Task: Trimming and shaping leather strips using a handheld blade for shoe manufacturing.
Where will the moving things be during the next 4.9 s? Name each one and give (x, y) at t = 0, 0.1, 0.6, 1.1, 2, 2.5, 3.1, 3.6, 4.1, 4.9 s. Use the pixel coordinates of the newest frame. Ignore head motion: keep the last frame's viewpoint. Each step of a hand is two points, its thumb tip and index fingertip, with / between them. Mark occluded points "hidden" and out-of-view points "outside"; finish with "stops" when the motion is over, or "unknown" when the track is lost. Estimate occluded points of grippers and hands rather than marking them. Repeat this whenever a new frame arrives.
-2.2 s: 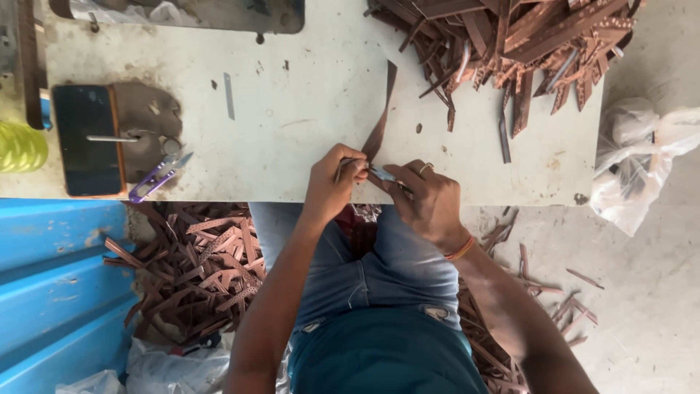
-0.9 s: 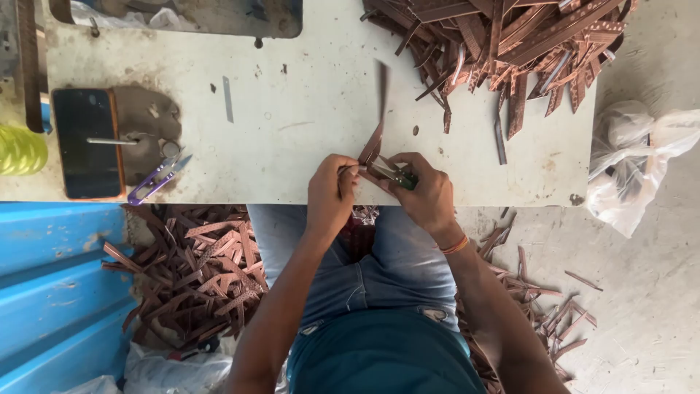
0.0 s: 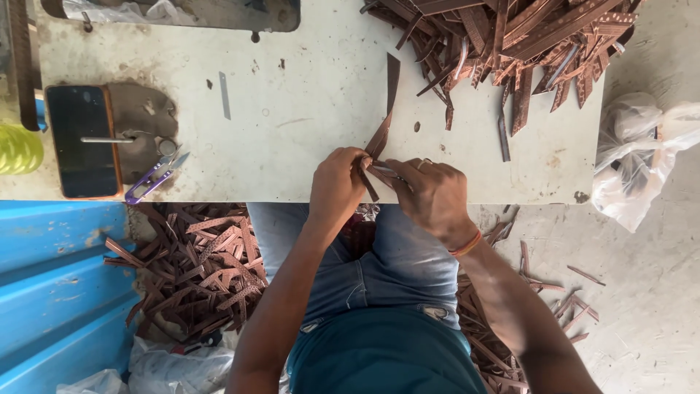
green-handled thread snips: (388, 171) (387, 169) (393, 171) (382, 163) (385, 166) (384, 166) (379, 162) (406, 171) (378, 172) (370, 167)
brown V-shaped leather strap: (378, 140) (380, 139) (378, 139) (377, 138) (371, 137) (374, 137) (377, 138) (368, 145) (367, 142) (361, 141)
left hand: (367, 159)/(366, 158) (368, 160)/(366, 158) (362, 155)/(362, 158) (367, 158)/(364, 157) (358, 154)/(360, 157) (356, 154)/(359, 159) (356, 154)/(358, 160) (338, 153)/(342, 155) (339, 157)/(339, 157) (334, 157)/(337, 158)
right hand: (393, 175)/(392, 163) (393, 172)/(388, 163) (392, 173)/(393, 167) (387, 165)/(388, 159) (384, 169)/(385, 157) (383, 171)/(381, 156) (380, 169)/(385, 164) (384, 176)/(399, 162) (372, 179)/(378, 163) (373, 170)/(375, 164)

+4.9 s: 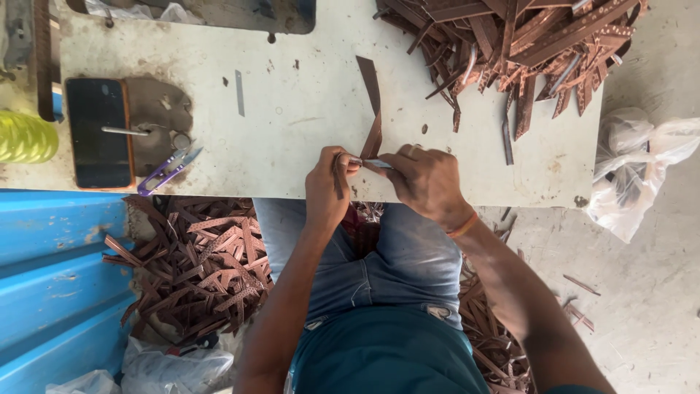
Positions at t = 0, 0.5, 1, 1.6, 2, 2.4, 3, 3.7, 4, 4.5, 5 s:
green-handled thread snips: (381, 164) (395, 161) (395, 171) (353, 237) (487, 91) (450, 147) (408, 154) (426, 172) (423, 174) (400, 171) (401, 170)
brown V-shaped leather strap: (373, 139) (362, 136) (380, 145) (324, 197) hidden hidden hidden hidden hidden hidden hidden
brown V-shaped leather strap: hidden hidden hidden hidden hidden (437, 111) (365, 144) (387, 140) (391, 139) stops
left hand: (346, 154)/(348, 155) (344, 155)/(347, 156) (342, 158)/(345, 158) (403, 222)/(410, 221) (354, 194)/(355, 190) (372, 225)/(373, 227) (356, 174)/(357, 156) (382, 164)/(381, 163) stops
right hand: (383, 167)/(386, 161) (380, 167)/(386, 141) (384, 173)/(394, 168) (352, 245)/(338, 221) (480, 81)/(486, 69) (429, 136)/(443, 126) (406, 159)/(404, 137) (405, 170)/(413, 152) (405, 177)/(415, 154) (403, 175)/(402, 164) (405, 172)/(403, 167)

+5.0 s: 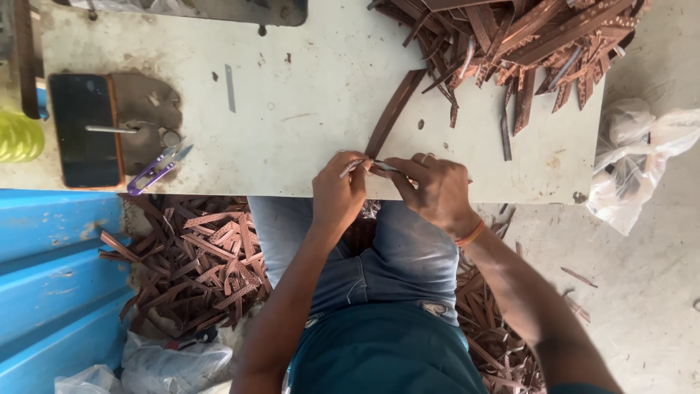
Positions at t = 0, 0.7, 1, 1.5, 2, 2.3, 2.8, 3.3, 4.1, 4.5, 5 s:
green-handled thread snips: (388, 166) (378, 166) (382, 164) (378, 168) (378, 169) (377, 168) (381, 167) (406, 172) (384, 176) (376, 169) (383, 172)

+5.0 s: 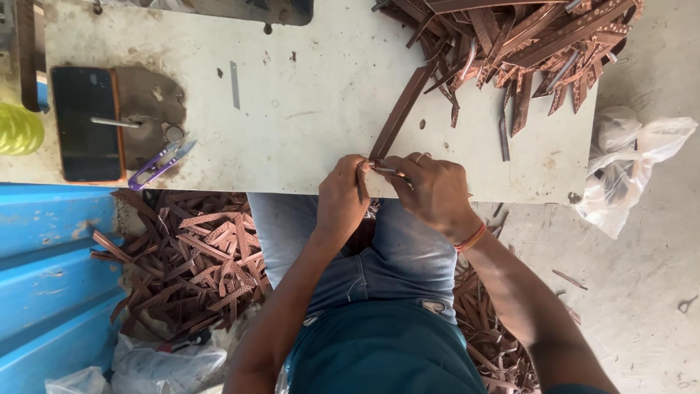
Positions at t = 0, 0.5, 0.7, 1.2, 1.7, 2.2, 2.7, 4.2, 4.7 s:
green-handled thread snips: (390, 171) (390, 170) (385, 165) (414, 170) (391, 170) (406, 167) (378, 210) (405, 162) (421, 162)
brown V-shaped leather strap: (386, 137) (387, 138) (385, 139) (387, 144) (380, 138) (375, 141) (346, 184) hidden hidden
brown V-shaped leather strap: hidden hidden hidden hidden hidden hidden hidden (372, 167) (382, 153)
left hand: (364, 164)/(361, 162) (365, 164)/(363, 163) (364, 164)/(363, 163) (350, 160)/(350, 162) (351, 162)/(351, 160) (347, 163)/(349, 160) (347, 232)/(352, 234) (381, 198)/(372, 182) (378, 173)/(360, 157)
right hand: (388, 173)/(386, 161) (387, 174)/(385, 164) (392, 168)/(387, 162) (396, 173)/(406, 159) (386, 176)/(387, 160) (385, 173)/(398, 151) (373, 220)/(360, 195) (384, 162)/(380, 155) (405, 170)/(410, 160)

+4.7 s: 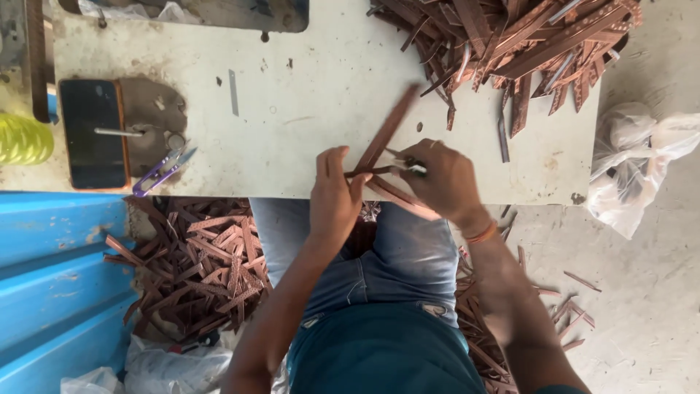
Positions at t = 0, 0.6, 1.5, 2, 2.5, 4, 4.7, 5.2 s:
green-handled thread snips: (410, 163) (395, 179) (379, 173) (377, 169) (376, 172) (391, 175) (386, 174) (378, 170)
brown V-shaped leather strap: (372, 155) (385, 133) (366, 137) (364, 137) (364, 138) (367, 137) (367, 139) (359, 142)
left hand: (368, 175)/(351, 160) (367, 163)/(369, 159) (363, 163)/(365, 158) (358, 159)/(361, 156) (358, 159)/(361, 156) (360, 163)/(356, 158) (350, 165)/(348, 162) (350, 166)/(347, 165)
right hand: (394, 172)/(400, 161) (394, 186)/(395, 164) (388, 178)/(384, 171) (382, 169)/(380, 168) (383, 177)/(379, 169) (377, 183)/(390, 160) (384, 180)/(383, 158) (374, 175)/(379, 167)

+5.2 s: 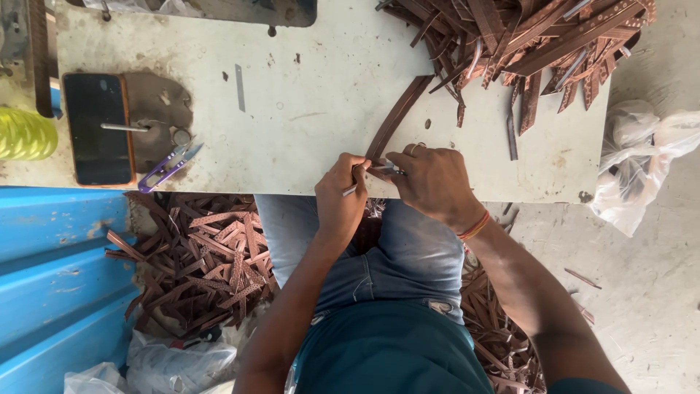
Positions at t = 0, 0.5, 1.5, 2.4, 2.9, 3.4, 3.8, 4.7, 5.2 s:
green-handled thread snips: (390, 167) (402, 172) (387, 172) (337, 236) (467, 86) (414, 172) (405, 178) (414, 174) (423, 186)
brown V-shaped leather strap: (382, 138) (382, 141) (380, 149) (217, 313) hidden hidden hidden hidden hidden
brown V-shaped leather strap: hidden hidden hidden hidden (446, 45) (350, 167) (377, 158) (394, 143) (394, 146)
left hand: (361, 163)/(359, 162) (354, 160)/(352, 162) (350, 162)/(346, 163) (352, 206)/(351, 201) (367, 216)/(363, 208) (363, 196)/(361, 190) (374, 185)/(358, 171) (382, 167)/(377, 168) (376, 167)/(374, 166)
right hand: (386, 172)/(391, 164) (389, 179)/(401, 160) (387, 174)/(391, 167) (338, 244)/(323, 219) (470, 84)/(475, 63) (390, 177)/(396, 156) (390, 178)/(399, 159) (412, 180)/(415, 164) (411, 184)/(413, 166)

